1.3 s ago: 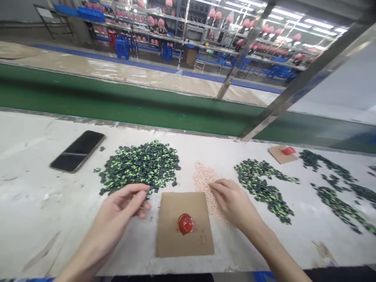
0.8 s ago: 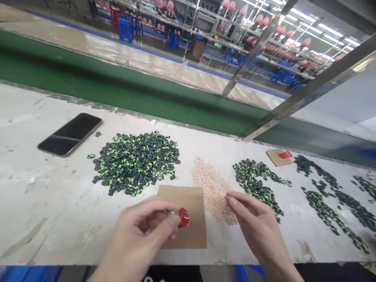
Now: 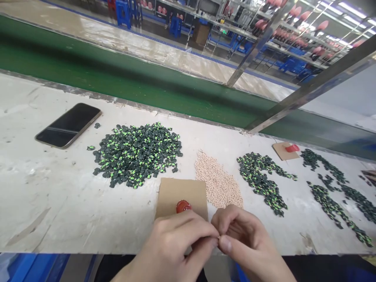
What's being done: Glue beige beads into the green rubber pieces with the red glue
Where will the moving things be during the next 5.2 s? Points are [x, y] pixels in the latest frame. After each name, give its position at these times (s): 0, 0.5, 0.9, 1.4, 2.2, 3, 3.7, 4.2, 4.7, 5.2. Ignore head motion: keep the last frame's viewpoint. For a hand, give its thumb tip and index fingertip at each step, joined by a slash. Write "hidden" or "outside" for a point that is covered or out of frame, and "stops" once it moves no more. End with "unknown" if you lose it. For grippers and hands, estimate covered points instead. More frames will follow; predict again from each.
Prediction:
green and black rubber piece: hidden hidden hidden hidden [180, 225] [200, 246] [198, 241] hidden hidden hidden
small beige bead: [217, 232] [209, 235] [199, 249] [194, 217] [207, 223] [205, 245] hidden hidden hidden hidden
left hand: [208, 232]/[220, 246] [203, 237]/[212, 248] [189, 247]/[202, 260] [167, 222]/[178, 218] [176, 227]/[183, 219] [203, 243]/[203, 242] [202, 235]/[195, 247] [169, 182]/[171, 171] [156, 158]/[153, 160] [169, 170]/[163, 171]
right hand: [218, 235]/[222, 237] [211, 236]/[210, 238] [200, 247]/[199, 257] [199, 219]/[193, 221] [206, 222]/[204, 228] [204, 243]/[202, 250] [195, 246]/[198, 236] unknown

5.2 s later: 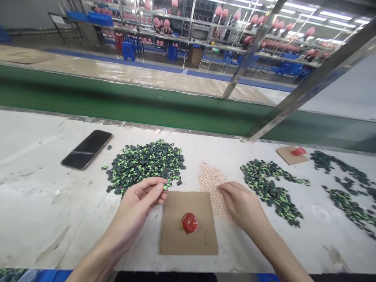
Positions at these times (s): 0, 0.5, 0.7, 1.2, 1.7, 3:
green and black rubber piece: [166, 186] [186, 215] [194, 220] hidden hidden [176, 229]
small beige bead: hidden hidden hidden [225, 235] [216, 238] [199, 229]
left hand: [171, 183]/[168, 185] [190, 208]/[189, 213] [202, 218]/[205, 224] [211, 232]/[223, 240] [200, 233]/[213, 243] [171, 230]/[180, 229]
right hand: [224, 188]/[216, 192] [236, 190]/[235, 190] [237, 196]/[237, 195] [225, 233]/[234, 230] [222, 240]/[221, 237] [206, 232]/[197, 232]

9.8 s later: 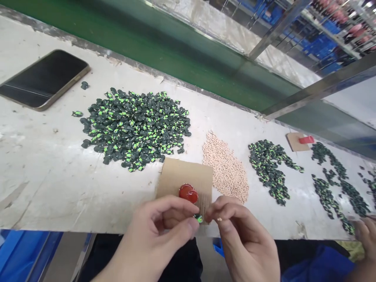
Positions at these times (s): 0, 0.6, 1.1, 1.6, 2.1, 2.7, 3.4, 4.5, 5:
green and black rubber piece: [199, 219] [213, 234] [207, 233] [282, 177] hidden hidden hidden hidden hidden
small beige bead: [219, 219] [217, 233] hidden hidden hidden hidden hidden hidden hidden
green and black rubber piece: hidden hidden hidden hidden hidden hidden [169, 141] [217, 216] [207, 211]
left hand: [198, 220]/[202, 216] [214, 233]/[212, 229] unknown
right hand: [217, 215]/[218, 225] [214, 226]/[217, 237] [208, 238]/[207, 235] [284, 176]/[279, 176] [240, 169]/[232, 163] [236, 167]/[223, 168] [248, 185]/[242, 179] [225, 225]/[250, 228] unknown

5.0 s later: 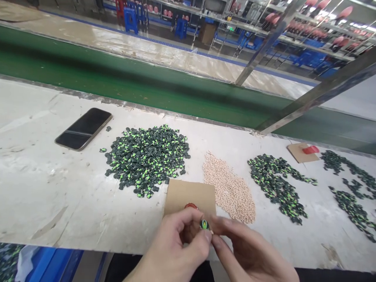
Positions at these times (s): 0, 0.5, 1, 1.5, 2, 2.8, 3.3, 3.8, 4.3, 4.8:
green and black rubber piece: [204, 225] [201, 230] [174, 223] [179, 221] [207, 251] [206, 258] [203, 256] [270, 196] hidden hidden
small beige bead: hidden hidden [205, 222] [202, 221] [221, 249] [211, 257] [208, 255] hidden hidden hidden
green and black rubber piece: hidden hidden hidden hidden hidden hidden hidden hidden [151, 152] [170, 188]
left hand: [216, 238]/[209, 238] [211, 244]/[207, 245] [174, 225]/[184, 229] [176, 223]/[192, 210] [204, 247]/[210, 265] [204, 254]/[205, 278] [202, 256]/[196, 271] [145, 147]/[150, 139] [152, 155]/[149, 152] [174, 190]/[178, 188]

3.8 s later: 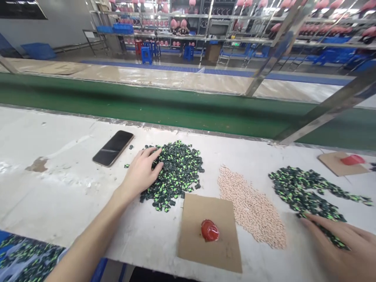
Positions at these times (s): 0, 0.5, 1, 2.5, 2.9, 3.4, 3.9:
green and black rubber piece: hidden [167, 166] [186, 201] hidden [193, 229] [192, 231] [226, 255]
small beige bead: hidden hidden hidden [233, 273] [223, 241] [221, 240] [240, 259]
left hand: [162, 162]/[166, 155] [169, 170]/[166, 166] [190, 203]/[194, 202] [236, 279]/[231, 280] [191, 234]/[198, 228] [189, 237]/[196, 233] [225, 254]/[227, 253]
right hand: [304, 215]/[303, 220] [247, 198]/[237, 192] [254, 204]/[245, 206] [234, 270]/[234, 279] [230, 243]/[223, 246] [228, 241]/[221, 243] [239, 255]/[238, 258]

